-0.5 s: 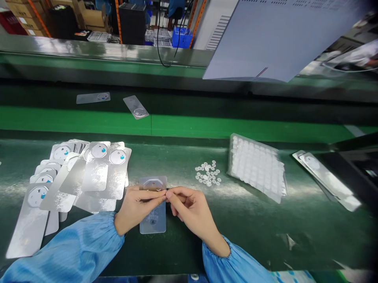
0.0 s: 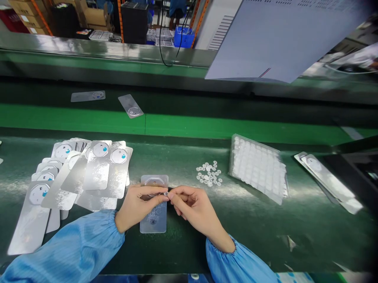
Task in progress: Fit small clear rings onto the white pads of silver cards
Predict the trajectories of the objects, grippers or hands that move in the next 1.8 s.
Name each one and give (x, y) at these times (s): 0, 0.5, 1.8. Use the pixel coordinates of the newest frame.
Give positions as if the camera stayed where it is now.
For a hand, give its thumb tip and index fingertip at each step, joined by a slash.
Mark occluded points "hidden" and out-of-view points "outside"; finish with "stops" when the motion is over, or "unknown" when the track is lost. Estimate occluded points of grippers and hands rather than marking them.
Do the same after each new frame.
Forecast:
round camera cover disc: (154, 194) (154, 187) (151, 183)
left hand: (169, 197)/(169, 192) (169, 199)/(155, 162) (160, 183)/(145, 159)
right hand: (165, 196)/(167, 202) (164, 190)/(162, 198) (164, 179)/(169, 189)

